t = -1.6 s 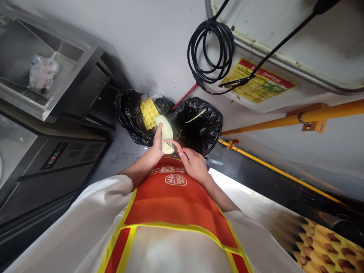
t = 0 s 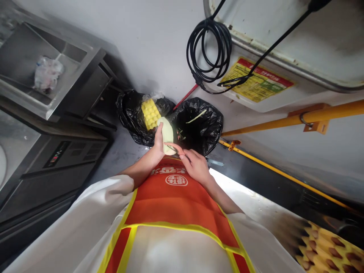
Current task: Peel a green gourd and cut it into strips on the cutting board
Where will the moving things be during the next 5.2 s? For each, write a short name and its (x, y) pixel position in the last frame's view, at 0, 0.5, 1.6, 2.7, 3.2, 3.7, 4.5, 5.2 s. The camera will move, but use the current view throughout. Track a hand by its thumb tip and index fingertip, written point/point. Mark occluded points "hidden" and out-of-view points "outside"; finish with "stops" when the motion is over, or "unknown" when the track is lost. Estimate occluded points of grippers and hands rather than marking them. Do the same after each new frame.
pale green peeled gourd: (168, 135) (179, 149) (178, 149) (170, 137) (180, 149) (172, 137) stops
pink vegetable peeler: (177, 149) (200, 121) (196, 135) (179, 146) (199, 136) (197, 139) (182, 142) (199, 129)
left hand: (162, 123)/(174, 127) (181, 138)/(187, 145) (178, 143)/(183, 141) (167, 125)/(176, 130) (182, 138)/(188, 146) (168, 125)/(179, 131) stops
right hand: (181, 155)/(178, 155) (199, 127)/(195, 132) (193, 131)/(191, 136) (184, 152)/(180, 152) (197, 131)/(195, 138) (196, 143)/(195, 149) (185, 149)/(181, 150) (199, 137)/(196, 138)

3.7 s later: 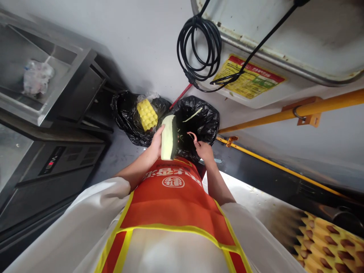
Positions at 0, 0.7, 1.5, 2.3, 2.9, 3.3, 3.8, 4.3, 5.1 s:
pale green peeled gourd: (169, 137) (167, 140) (169, 140) (171, 142) (172, 143) (171, 145) (173, 145) (165, 135) (163, 137)
pink vegetable peeler: (194, 138) (179, 142) (195, 128) (179, 139) (198, 121) (181, 137) (201, 123) (191, 134) (173, 147)
right hand: (193, 142)/(193, 148) (182, 149)/(179, 150) (196, 136)/(193, 137) (182, 145)/(179, 147) (196, 125)/(193, 131) (184, 144)/(182, 147) (199, 129)/(196, 131) (193, 144)/(190, 143) (177, 152)/(177, 156)

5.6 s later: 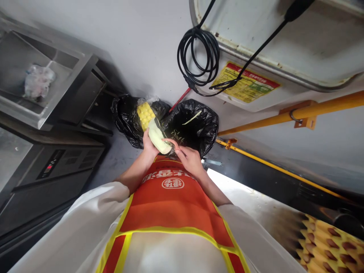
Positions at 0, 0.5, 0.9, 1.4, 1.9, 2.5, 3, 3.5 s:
pale green peeled gourd: (158, 137) (166, 146) (170, 148) (166, 145) (172, 148) (159, 140) (132, 146) (105, 174)
pink vegetable peeler: (173, 143) (175, 141) (186, 124) (179, 138) (192, 125) (189, 139) (178, 130) (112, 150)
left hand: (149, 128)/(158, 126) (165, 132)/(173, 136) (166, 137)/(176, 142) (162, 133)/(173, 138) (169, 138)/(179, 144) (153, 136)/(162, 134) (138, 148)/(128, 139) (93, 172)/(101, 164)
right hand: (177, 150)/(174, 152) (177, 146)/(175, 150) (188, 130)/(186, 133) (183, 145)/(179, 146) (193, 131)/(191, 133) (190, 143)/(191, 142) (171, 141)/(175, 139) (109, 160)/(112, 159)

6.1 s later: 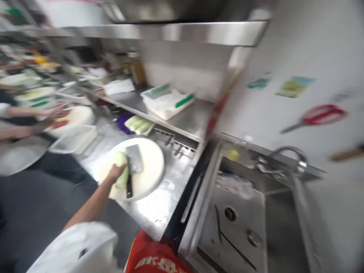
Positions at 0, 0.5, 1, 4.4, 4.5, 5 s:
pale green peeled gourd: hidden (143, 127) (143, 127) (143, 141) (142, 136) (147, 127)

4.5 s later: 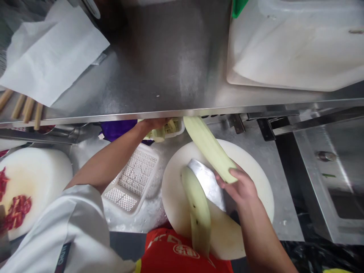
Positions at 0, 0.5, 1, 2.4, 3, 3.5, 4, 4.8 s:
pale green peeled gourd: (198, 209) (198, 209) (198, 205) (185, 194) (174, 190) (184, 190) (176, 178) (181, 188)
black-handled cleaver: (213, 190) (213, 190) (221, 186) (207, 178) (208, 180) (209, 181) (249, 188) (240, 202)
pale green peeled gourd: (209, 148) (173, 120) (176, 114) stops
left hand: (168, 121)/(168, 116) (165, 182)/(166, 177) (191, 209)/(189, 195) (187, 202)/(187, 205) unknown
right hand: (226, 169)/(217, 162) (173, 133)/(179, 129) (240, 224)/(239, 210) (235, 218)/(228, 204) unknown

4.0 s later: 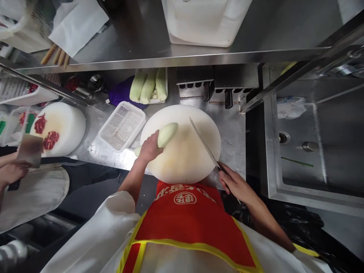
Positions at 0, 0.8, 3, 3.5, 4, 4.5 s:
pale green peeled gourd: (158, 140) (160, 147) hidden (163, 137) (167, 143) (172, 141)
black-handled cleaver: (207, 147) (195, 151) (235, 162) (219, 157) (209, 155) (178, 151)
left hand: (163, 148)/(159, 131) (172, 148)/(169, 136) unknown
right hand: (217, 171)/(213, 163) (207, 174)/(201, 171) (219, 175)/(214, 180) (216, 173)/(214, 180) (208, 173)/(213, 179) (186, 191)/(187, 180)

